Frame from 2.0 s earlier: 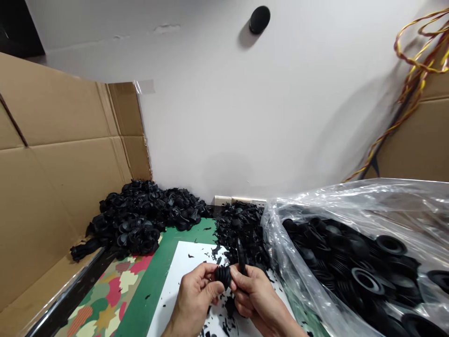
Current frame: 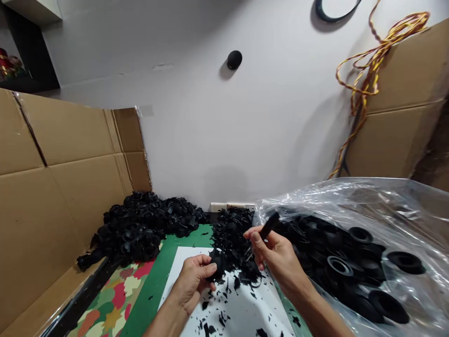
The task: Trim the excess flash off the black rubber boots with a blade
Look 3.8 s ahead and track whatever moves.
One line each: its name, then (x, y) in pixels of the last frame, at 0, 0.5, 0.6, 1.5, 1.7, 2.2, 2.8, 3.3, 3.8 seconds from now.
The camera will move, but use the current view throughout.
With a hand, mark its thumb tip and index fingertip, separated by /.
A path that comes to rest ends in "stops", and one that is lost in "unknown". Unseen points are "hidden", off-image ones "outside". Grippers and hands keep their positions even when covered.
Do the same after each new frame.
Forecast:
black-handled trimming blade: (265, 231) (254, 259) (257, 259) (248, 282) (268, 252) (255, 265) (253, 266) (253, 268) (247, 262)
black rubber boot with ragged flash: (217, 266) (216, 265) (217, 265) (214, 271) (217, 274) (213, 265) (213, 264) (213, 264) (202, 257)
left hand: (221, 263)/(215, 267) (218, 267)/(210, 276) (218, 268)/(210, 276) (220, 270)/(210, 257) (217, 268)/(211, 258) (215, 263)/(206, 257) (216, 263)/(206, 257) (218, 266)/(208, 258) (201, 252)/(193, 251)
right hand: (250, 231)/(245, 236) (232, 258)/(234, 256) (232, 258)/(235, 258) (231, 269)/(227, 278) (248, 253)/(248, 256) (233, 266)/(232, 263) (232, 266)/(230, 263) (230, 266)/(229, 265) (230, 262)/(230, 266)

